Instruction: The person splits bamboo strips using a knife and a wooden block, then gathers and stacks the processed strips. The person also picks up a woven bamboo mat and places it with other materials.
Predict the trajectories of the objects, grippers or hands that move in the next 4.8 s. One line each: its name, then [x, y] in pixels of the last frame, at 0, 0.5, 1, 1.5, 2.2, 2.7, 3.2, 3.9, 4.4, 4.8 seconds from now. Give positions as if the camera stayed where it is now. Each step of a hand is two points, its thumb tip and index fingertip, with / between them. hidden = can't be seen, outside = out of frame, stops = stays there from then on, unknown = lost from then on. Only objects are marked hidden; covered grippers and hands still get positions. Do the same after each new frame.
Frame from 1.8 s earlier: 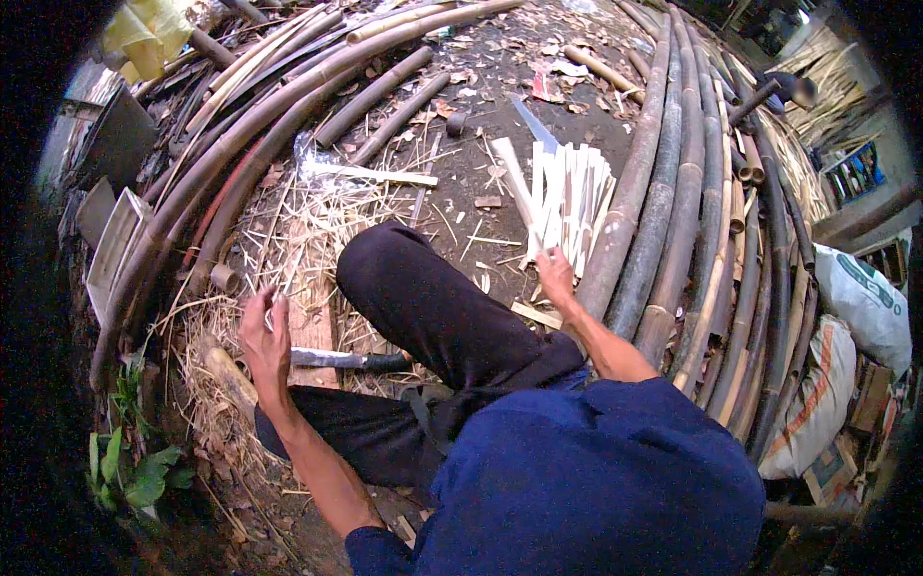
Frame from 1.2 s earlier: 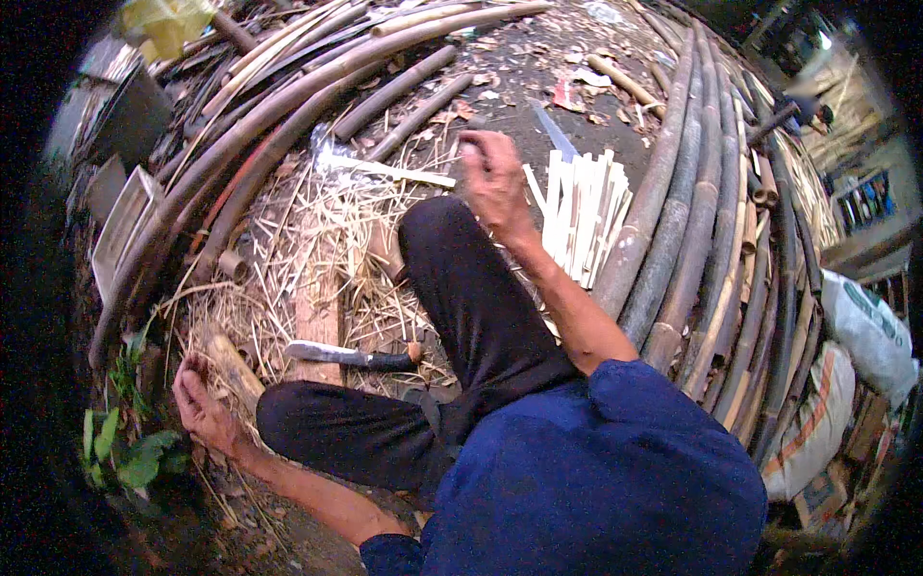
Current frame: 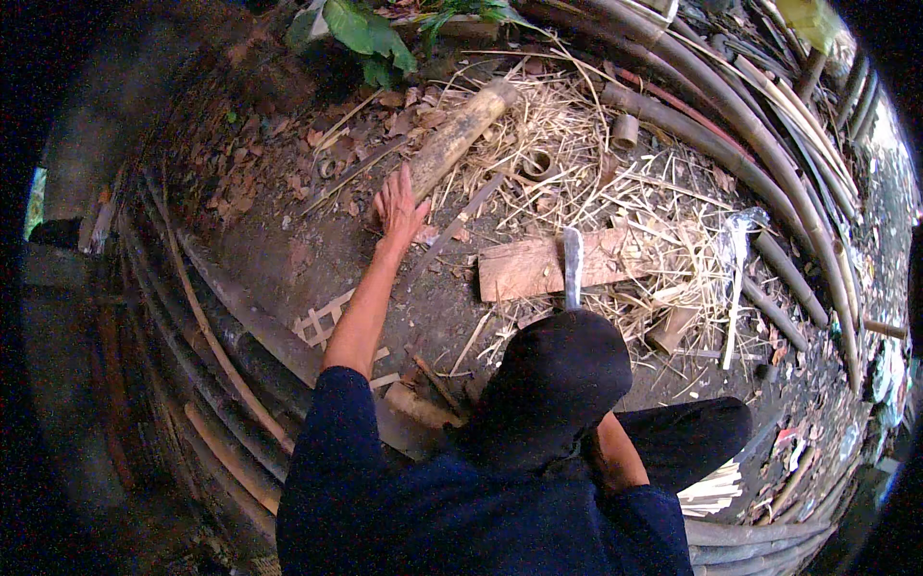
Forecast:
machete with black handle: [573, 274] [578, 298] [593, 285] [594, 289] [541, 222] [563, 277] [540, 210] [566, 273] [586, 232] [518, 229]
bamboo strip with brown skin: [461, 219] [472, 189] [529, 158] [584, 220] [598, 247] [590, 252] [595, 239] [588, 237] [521, 163] [530, 250]
left hand: [426, 209]/[408, 176] [451, 233]/[448, 228] [527, 186]/[525, 172] [577, 173]/[581, 176] [523, 154]/[536, 189] [515, 161]/[525, 192] [515, 165]/[532, 184] [511, 154]/[527, 172] [520, 192]/[524, 185] [519, 262]/[514, 257]
right hand: [575, 346]/[581, 338] [574, 338]/[584, 336] [579, 316]/[577, 322] [588, 316]/[592, 316] [564, 286]/[562, 287] [574, 302]/[575, 305] [567, 289]/[566, 284] [574, 303]/[573, 310] [589, 293]/[603, 282] [580, 274]/[591, 261]

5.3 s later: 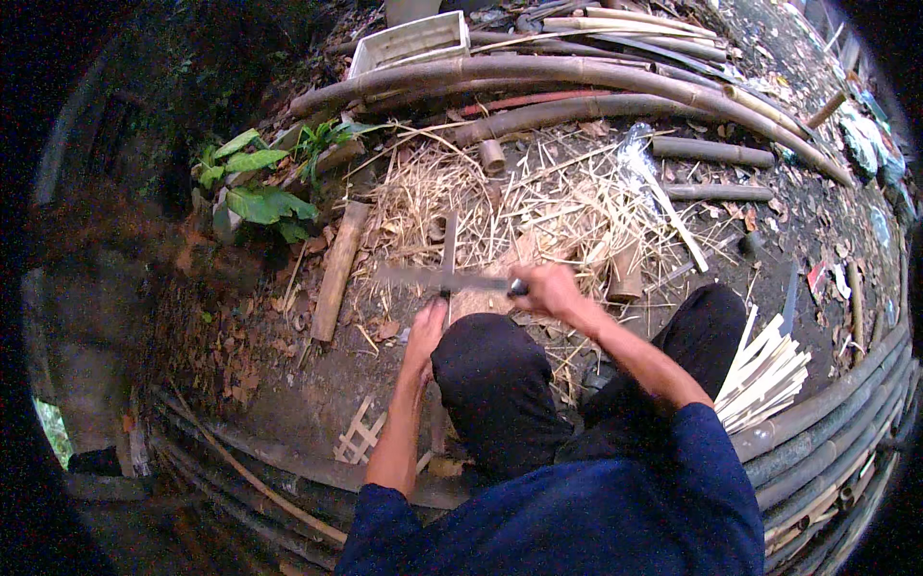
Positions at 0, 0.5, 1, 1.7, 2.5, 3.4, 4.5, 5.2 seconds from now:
machete with black handle: [459, 282] [534, 207] [497, 294] [484, 279] [512, 299] [475, 289] [512, 265] [519, 229]
bamboo strip with brown skin: [444, 295] [412, 245] [446, 263] [459, 271] [459, 265] [436, 277] [415, 266] [435, 337]
left hand: [436, 306]/[447, 311] [420, 246]/[432, 247] [370, 238]/[394, 246] [379, 253]/[406, 264] [373, 243]/[392, 254] [353, 259]/[368, 263] [425, 265]/[417, 256] [438, 348]/[441, 334]
right hand: [522, 297]/[517, 273] [551, 254]/[563, 251] [506, 311]/[511, 307] [502, 309]/[511, 308] [518, 315]/[527, 321] [495, 322]/[501, 315] [520, 305]/[532, 294] [531, 245]/[540, 232]

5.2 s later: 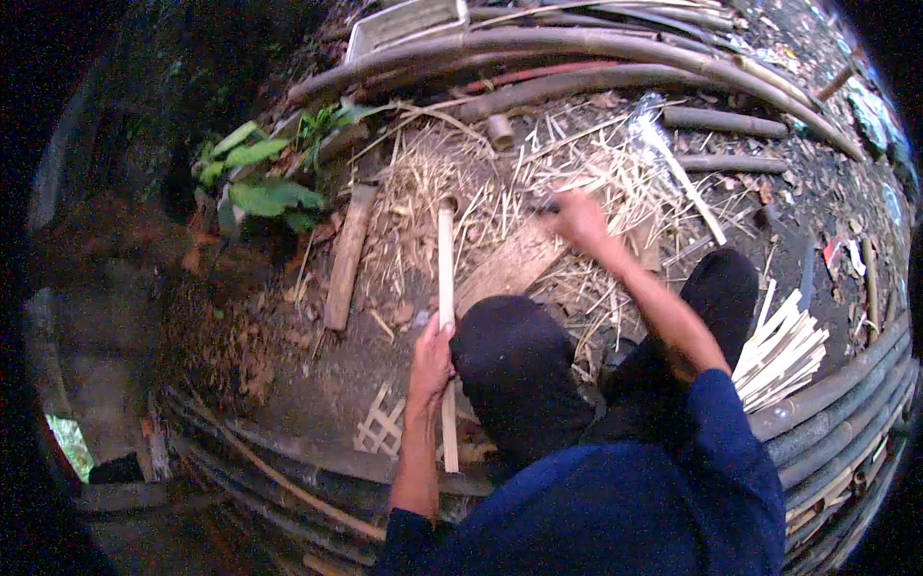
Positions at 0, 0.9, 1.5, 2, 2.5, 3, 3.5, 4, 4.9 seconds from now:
machete with black handle: [528, 206] [542, 261] [456, 284] [485, 285] [507, 273] [526, 276] [534, 269] [530, 271] [470, 257]
bamboo strip with brown skin: [447, 324] [435, 258] [449, 275] [441, 287] [448, 283] [438, 279] [392, 244] [423, 265] [444, 261]
left hand: [451, 335]/[454, 321] [394, 242]/[400, 236] [371, 279]/[399, 284] [358, 297]/[386, 300] [360, 286]/[387, 294] [382, 274]/[387, 272] [395, 249]/[393, 242] [330, 274]/[343, 264] [360, 260]/[375, 259]
right hand: [541, 222]/[550, 208] [553, 297]/[563, 285] [496, 306]/[501, 307] [494, 304]/[502, 306] [517, 297]/[526, 300] [535, 300]/[547, 305] [541, 302]/[550, 298] [530, 291]/[540, 291] [487, 288]/[495, 292]

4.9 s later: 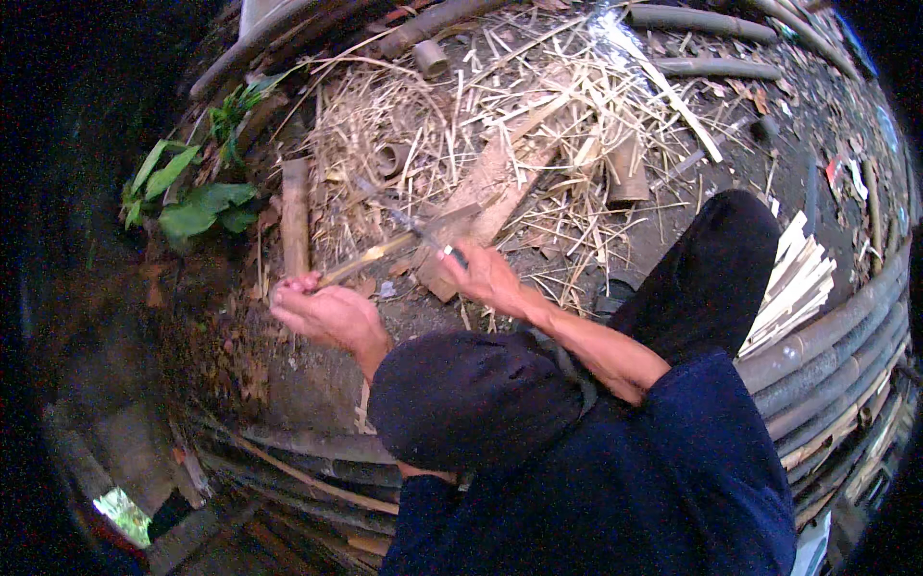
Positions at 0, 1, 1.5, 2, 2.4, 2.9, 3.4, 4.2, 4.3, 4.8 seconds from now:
machete with black handle: [411, 226] [450, 237] [472, 214] [459, 238] [498, 215] [490, 232] [494, 225] [525, 199] [533, 193] [449, 137]
bamboo strip with brown skin: [372, 255] [371, 238] [377, 229] [368, 236] [393, 222] [365, 254] [379, 264] [326, 232] [348, 209] [414, 192]
left hand: [273, 292]/[292, 279] [258, 261]/[275, 253] [256, 250]/[271, 241] [262, 253]/[277, 245] [281, 237]/[295, 231] [259, 288]/[265, 281] [289, 308]/[300, 305] [361, 210]/[365, 201] [368, 192]/[369, 184] [366, 180]/[413, 165]
right hand: [438, 260]/[450, 258] [478, 249]/[486, 246] [490, 248]/[499, 244] [489, 254]/[497, 253] [515, 246]/[525, 248] [511, 263]/[523, 262] [518, 253]/[526, 250] [537, 238]/[544, 240] [549, 227]/[556, 229] [542, 246]/[526, 194]

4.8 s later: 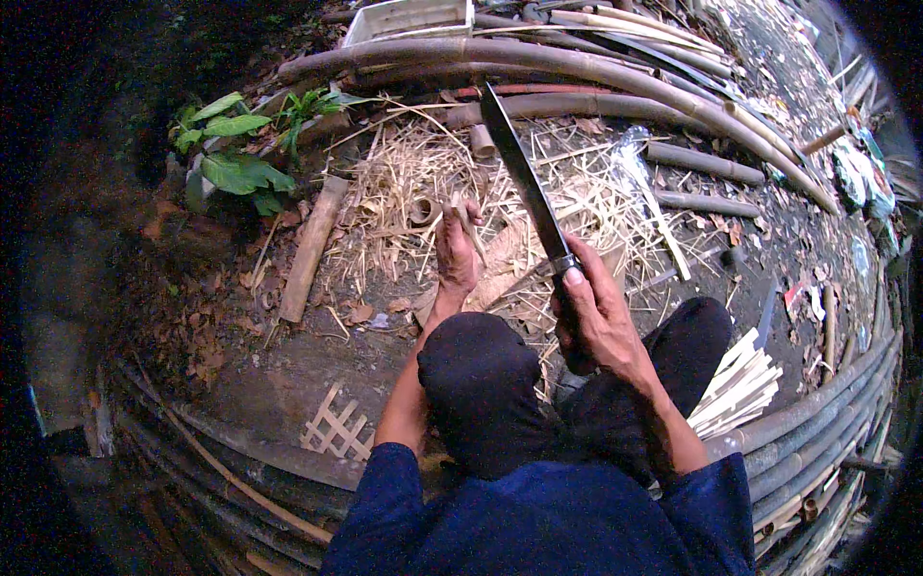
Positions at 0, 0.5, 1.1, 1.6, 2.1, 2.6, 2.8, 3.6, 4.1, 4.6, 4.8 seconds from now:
machete with black handle: [531, 194] [517, 203] [513, 205] [510, 199] [516, 197] [502, 187] [512, 150] [512, 207] [540, 200] [564, 182] [576, 177]
bamboo strip with brown skin: [470, 230] [498, 229] [500, 230] [499, 226] [506, 224] [493, 225] [484, 202] [508, 231] [523, 225] [544, 196] [560, 189]
left hand: [442, 206]/[474, 212] [494, 222]/[508, 226] [496, 222]/[512, 234] [492, 219]/[505, 229] [510, 219]/[516, 206] [505, 239]/[504, 227] [492, 235]/[483, 216] [425, 236]/[417, 225] [551, 156]/[534, 148] [584, 148]/[565, 142] [594, 148]/[577, 143]
right hand: [568, 275]/[560, 247] [558, 279]/[544, 257] [551, 284]/[543, 257] [537, 288]/[537, 247] [548, 285]/[548, 248] [547, 272]/[546, 237] [549, 270]/[545, 230] [549, 265]/[543, 240] [542, 243]/[552, 233] [572, 222]/[576, 211] [580, 218]/[583, 208]

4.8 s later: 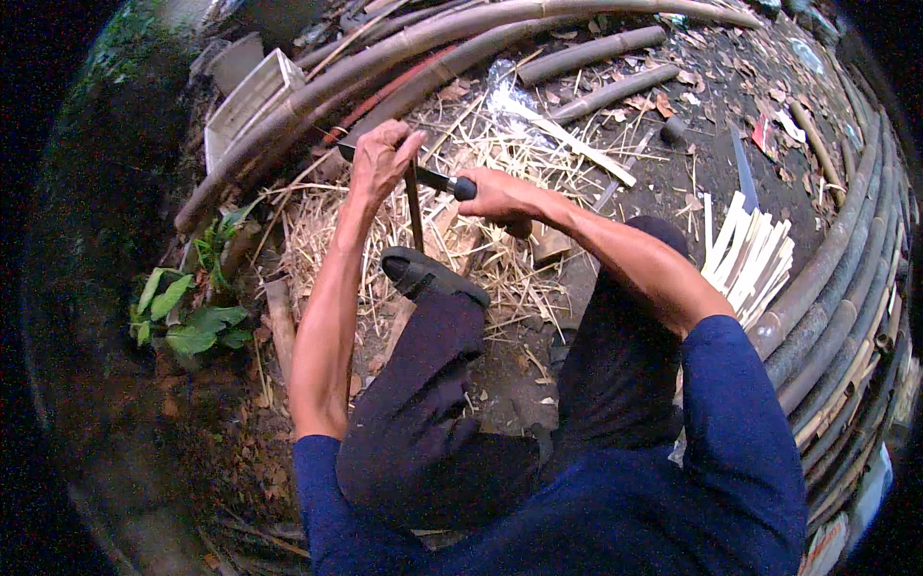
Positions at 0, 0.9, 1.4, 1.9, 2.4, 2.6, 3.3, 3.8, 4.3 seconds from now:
machete with black handle: [427, 176] [423, 211] [418, 223] [421, 252] [419, 258] [420, 269] [455, 293] [487, 324] [487, 324]
bamboo strip with brown skin: [414, 202] [394, 211] [392, 212] [392, 207] [389, 212] [387, 219] [360, 250] [334, 239] [562, 205]
left hand: [418, 139]/[403, 145] [393, 149]/[382, 159] [386, 156]/[376, 169] [385, 167]/[376, 180] [383, 176]/[376, 180] [377, 169]/[357, 168] [300, 169]/[308, 190] [179, 258]/[208, 250] [476, 239]/[460, 232]
right hand: [457, 211]/[457, 197] [464, 241]/[462, 226] [454, 248]/[455, 235] [459, 278]/[458, 263] [463, 282]/[461, 267] [460, 295]/[461, 282] [495, 304]/[489, 287] [465, 228]/[463, 203] [668, 192]/[675, 181]

